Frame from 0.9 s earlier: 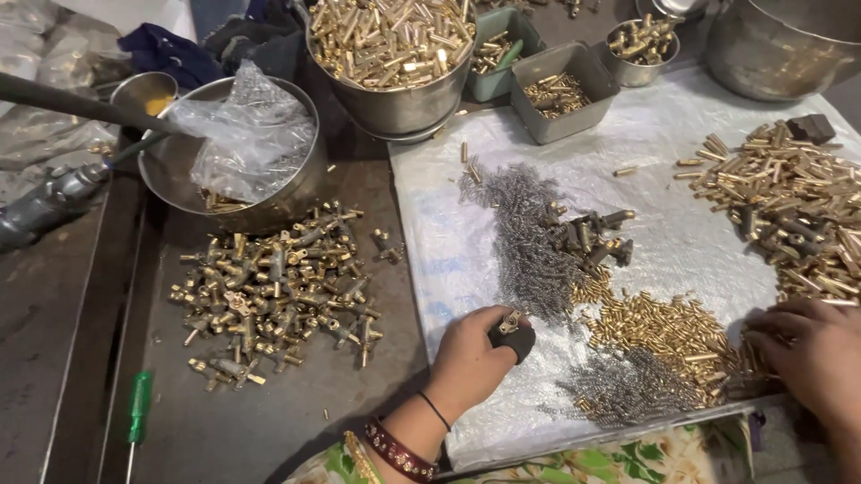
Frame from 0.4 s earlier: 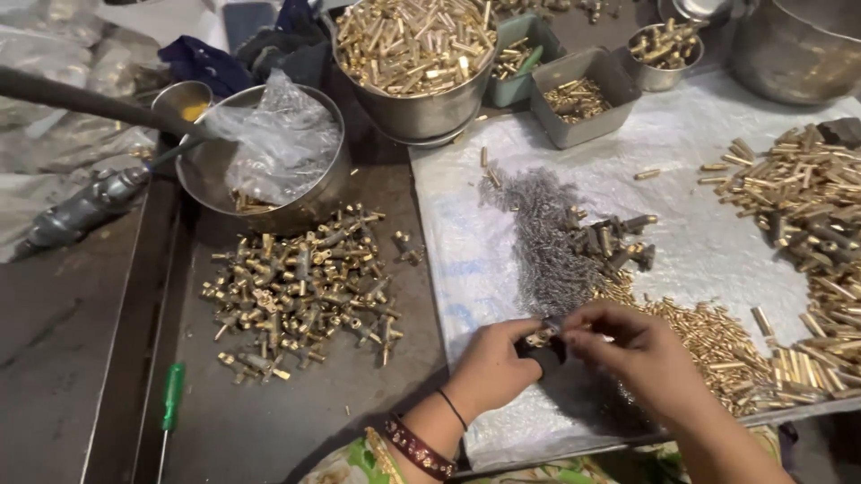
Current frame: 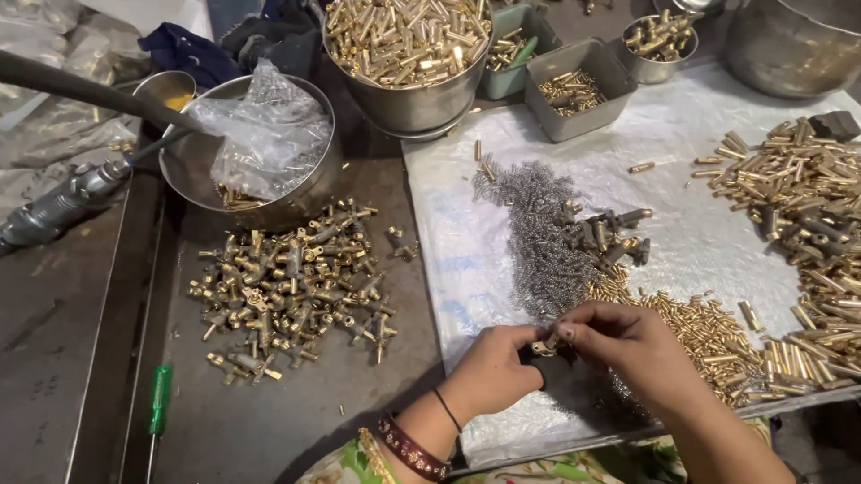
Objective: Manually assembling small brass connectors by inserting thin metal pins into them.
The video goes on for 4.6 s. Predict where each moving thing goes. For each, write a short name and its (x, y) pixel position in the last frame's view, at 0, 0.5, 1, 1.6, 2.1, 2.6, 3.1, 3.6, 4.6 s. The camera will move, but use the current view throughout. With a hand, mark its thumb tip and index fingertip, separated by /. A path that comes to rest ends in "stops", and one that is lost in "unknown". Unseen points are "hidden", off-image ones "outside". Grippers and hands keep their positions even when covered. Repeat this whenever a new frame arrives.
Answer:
brass connector body: (543, 347) (541, 355) (515, 335) (520, 354) (523, 353) hidden hidden hidden hidden
bunch of dark brass connectors: (805, 237) (805, 237) (805, 237) (805, 237) (805, 237) (845, 243) (745, 278) (729, 269) (735, 268)
left hand: (538, 374)/(558, 351) (544, 334)/(557, 354) (511, 295)/(531, 341) (522, 317)/(533, 350) (522, 327)/(532, 351) (352, 280)/(339, 240) (582, 362)/(595, 349) (543, 346)/(562, 336) (551, 323)/(549, 303)
right hand: (571, 332)/(561, 330) (591, 327)/(591, 318) (645, 297)/(647, 288) (541, 356)/(536, 336) (549, 358)/(550, 341) (826, 265)/outside (756, 307)/(760, 256) (737, 296)/(740, 262) (582, 419)/(564, 390)

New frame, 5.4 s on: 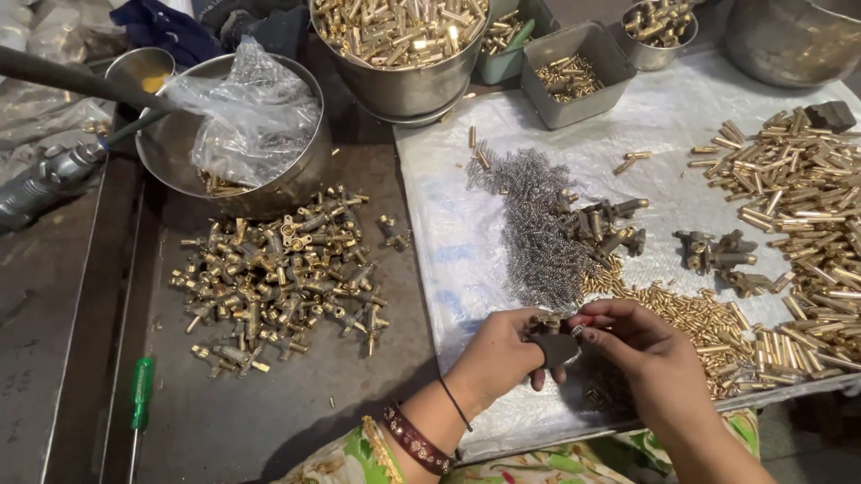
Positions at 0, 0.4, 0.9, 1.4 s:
brass connector body: (545, 324) (538, 320) (553, 339) (541, 321)
right hand: (596, 333)/(589, 315) (602, 329)/(605, 310) (579, 341)/(582, 328) (788, 284)/(797, 272)

